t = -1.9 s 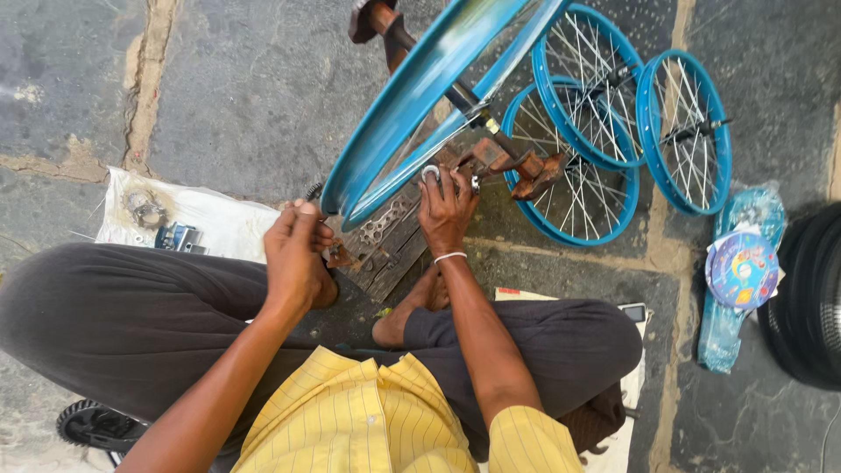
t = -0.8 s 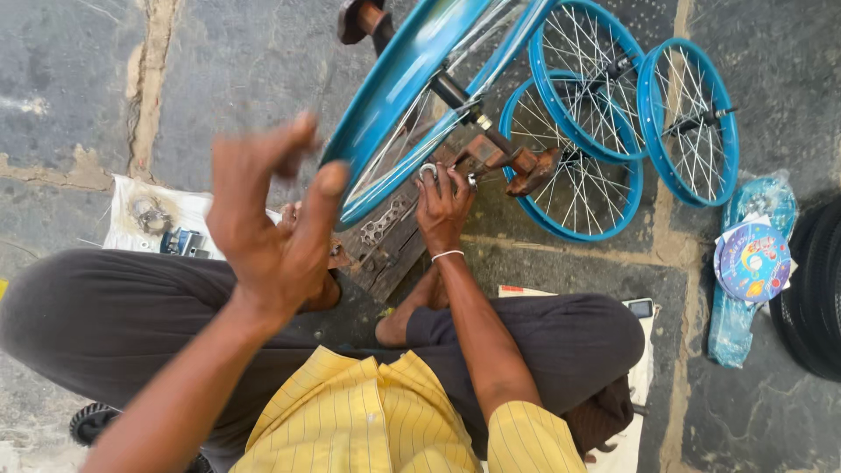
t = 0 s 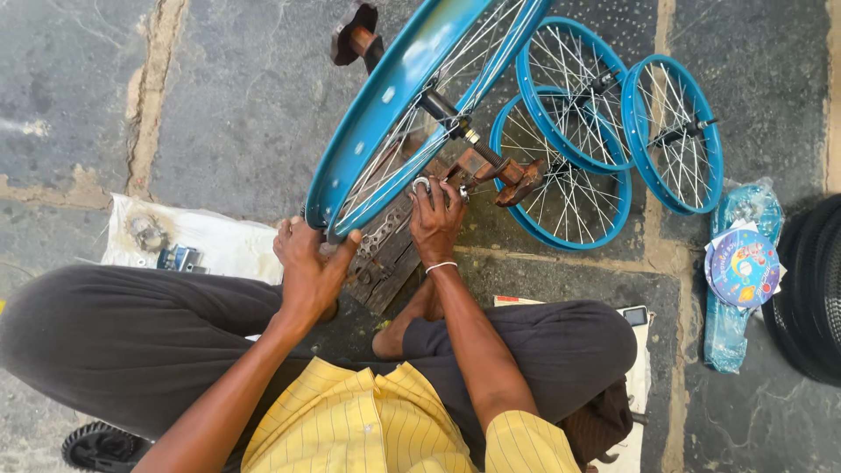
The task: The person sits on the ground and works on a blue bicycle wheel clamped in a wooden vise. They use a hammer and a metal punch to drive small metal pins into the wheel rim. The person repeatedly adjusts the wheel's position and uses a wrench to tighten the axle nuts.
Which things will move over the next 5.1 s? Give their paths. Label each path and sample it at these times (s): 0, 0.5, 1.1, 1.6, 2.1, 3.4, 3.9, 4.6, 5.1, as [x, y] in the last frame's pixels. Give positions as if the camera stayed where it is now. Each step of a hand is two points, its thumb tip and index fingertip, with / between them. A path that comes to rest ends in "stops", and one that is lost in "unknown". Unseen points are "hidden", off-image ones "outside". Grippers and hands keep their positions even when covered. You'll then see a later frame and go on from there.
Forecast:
blue spoked bicycle wheel: [431, 100] [457, 93] [461, 89] [452, 81] [459, 92] [459, 81] [510, 73] [423, 98] [438, 96]
round metal spoke wrench: [420, 185] hidden hidden [417, 162] [404, 156] hidden [506, 81] [450, 202] [430, 174]
left hand: [353, 234]/[334, 223] [368, 233]/[347, 179] [394, 207]/[361, 152] [387, 211]/[347, 125] [407, 178]/[372, 112] [399, 162]/[368, 103] [502, 77]/outside [255, 163]/[307, 171] [295, 204]/[310, 214]
right hand: [414, 196]/[419, 184] [370, 206]/[382, 186] [366, 173]/[396, 139] [406, 179]/[421, 155] [403, 161]/[392, 90] [384, 148]/[408, 120] [481, 85]/[489, 53] [452, 212]/[441, 202] [429, 187]/[432, 171]

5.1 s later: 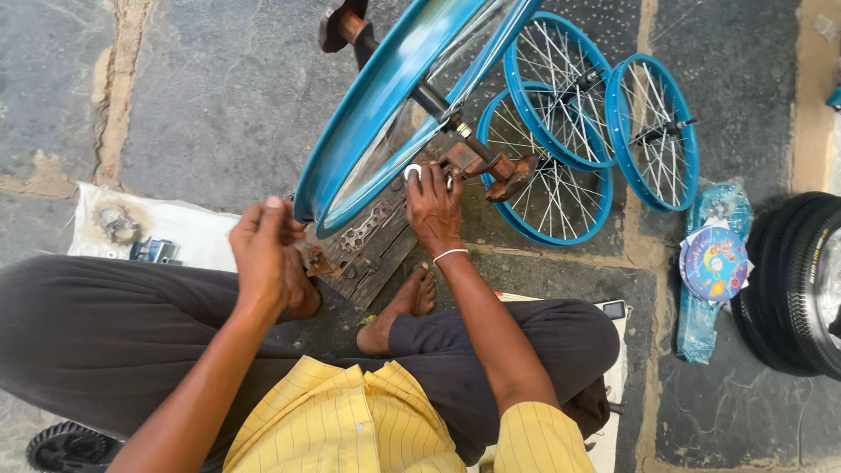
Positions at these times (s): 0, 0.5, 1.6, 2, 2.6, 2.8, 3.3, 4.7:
blue spoked bicycle wheel: [420, 95] [424, 95] [437, 67] [421, 91] [453, 72] [455, 82] [449, 90] [418, 81]
round metal spoke wrench: [413, 173] [413, 173] [416, 173] [412, 172] [380, 210] hidden hidden [389, 248]
left hand: [274, 203]/[289, 213] [332, 241]/[315, 234] [412, 117]/[366, 25] [341, 232]/[321, 222] [356, 234]/[333, 179] [371, 212]/[353, 152] [394, 188]/[368, 128] [312, 228]/[289, 184]
right hand: [411, 187]/[414, 171] [410, 187]/[415, 172] [413, 182]/[417, 171] [410, 188]/[414, 173] [378, 227]/[389, 194] [382, 173]/[394, 148] [386, 164]/[380, 95] [392, 258]/[398, 244]

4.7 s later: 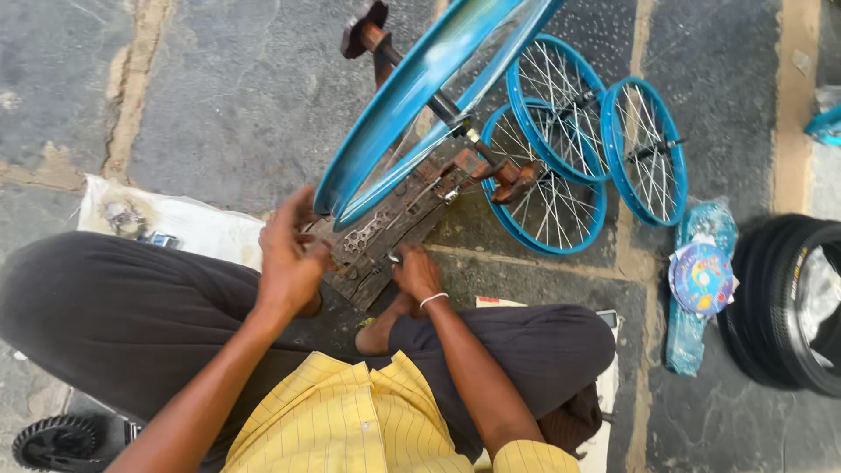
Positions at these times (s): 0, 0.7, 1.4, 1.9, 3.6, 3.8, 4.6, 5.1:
blue spoked bicycle wheel: [436, 100] [464, 115] [464, 115] [464, 115] [553, 29] [528, 47] [525, 28] outside
round metal spoke wrench: [394, 258] [420, 236] stops
rusty clamp screw with lobed knob: [516, 181] [540, 215] [534, 169] [533, 157] [542, 179] stops
dark clamp screw with lobed knob: [365, 30] [365, 30] outside outside hidden hidden hidden [402, 10]
left hand: [331, 233]/[312, 190] [399, 36]/[393, 33] outside/[420, 8] outside/[422, 5] [528, 12]/outside [521, 89]/outside [517, 13]/outside outside
right hand: [396, 267]/[402, 254] [531, 202]/[530, 209] [533, 147]/[521, 160] [541, 136]/[523, 161] [485, 202]/[544, 180] [449, 192]/[485, 165] [396, 214]/[415, 212] [640, 212]/[638, 191]

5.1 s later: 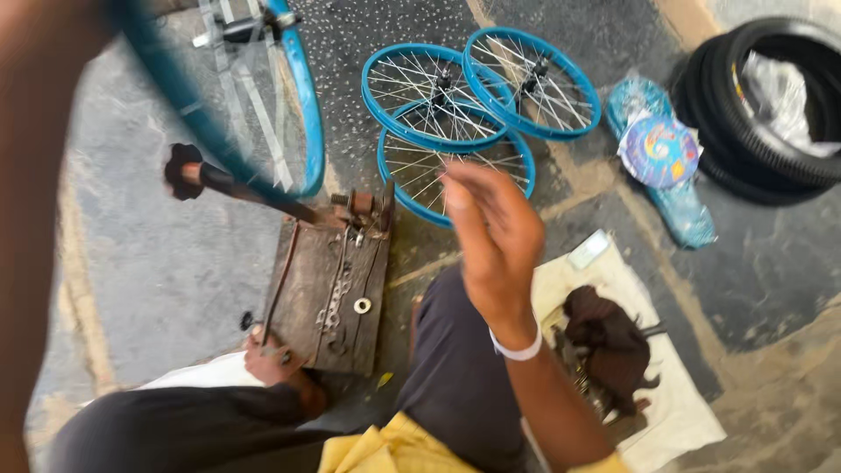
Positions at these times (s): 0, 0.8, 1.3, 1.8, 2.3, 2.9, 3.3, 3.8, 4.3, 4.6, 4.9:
blue spoked bicycle wheel: [230, 37] [281, 73] [260, 68] stops
blue spoked bicycle wheel: [456, 163] [460, 189] [479, 198] [507, 152] outside [120, 188] [102, 181] [262, 184] [298, 185] [304, 187] [298, 183]
left hand: [205, 42]/[192, 17] [258, 111]/[257, 118] [345, 29]/[356, 36] [420, 42]/[426, 48] outside [210, 174]/[233, 178] [175, 191]/[202, 205] [267, 210]/[271, 218] [300, 209]/[302, 221] stops
right hand: [453, 192]/[450, 170] [529, 190]/[542, 198] [530, 229]/[534, 229] [499, 114]/[515, 114] [344, 205]/[376, 176] [391, 245]/[395, 216] [443, 169]/[444, 166] [447, 165]/[446, 161] [454, 171]/[452, 169] stops

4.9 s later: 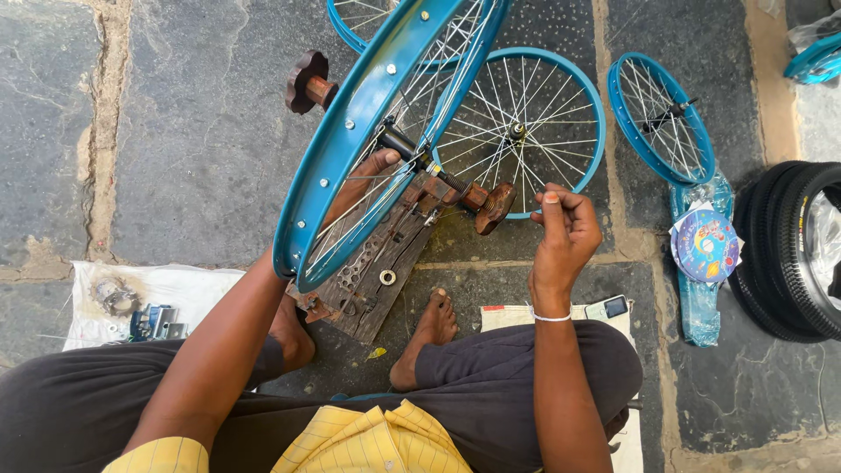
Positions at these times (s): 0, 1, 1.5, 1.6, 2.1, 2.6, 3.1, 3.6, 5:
rusty clamp screw with lobed knob: [493, 208] [488, 208] [492, 196] [494, 193] [487, 193] [496, 203] [482, 180] stops
dark clamp screw with lobed knob: [307, 83] [307, 83] [307, 83] [307, 83] [307, 83] [322, 79] [313, 66] [307, 74] [308, 74]
left hand: [393, 162]/[379, 173] [392, 159]/[377, 170] [381, 159]/[353, 125] [367, 152]/[357, 132] [296, 78]/[293, 58] [357, 49]/[335, 60] [315, 22]/[320, 41] stops
right hand: [550, 193]/[549, 189] [494, 232]/[479, 217] [508, 219]/[503, 178] [525, 209]/[528, 163] [552, 193]/[546, 182] [518, 170]/[505, 176] [483, 162]/[489, 156] [488, 148]/[482, 158] [486, 145]/[478, 165]

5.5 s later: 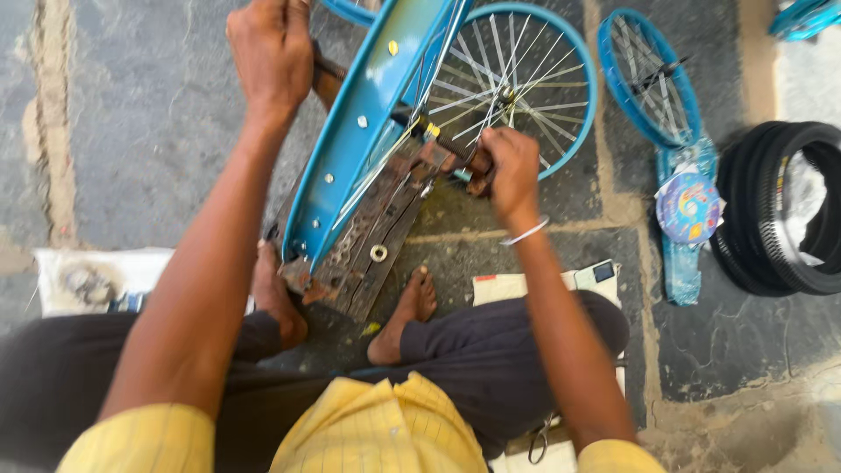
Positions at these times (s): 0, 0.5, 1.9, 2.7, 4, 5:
blue spoked bicycle wheel: [378, 112] [378, 112] [378, 112] [369, 121] [387, 95] [365, 120]
round metal spoke wrench: [378, 254] [378, 254] [378, 254] [380, 246] [412, 178] [400, 197]
dark clamp screw with lobed knob: [300, 53] [303, 52] [287, 75] [323, 64] stops
left hand: outside/[299, 13] outside/[302, 0] [287, 55]/[282, 54] [323, 269]/[294, 260] [330, 225]/[298, 196] [307, 272]/[283, 263]
right hand: [491, 124]/[484, 147] [487, 138]/[491, 144] [392, 287]/[388, 269] [378, 244]/[383, 250] [380, 167]/[409, 178] [363, 177]/[403, 193]

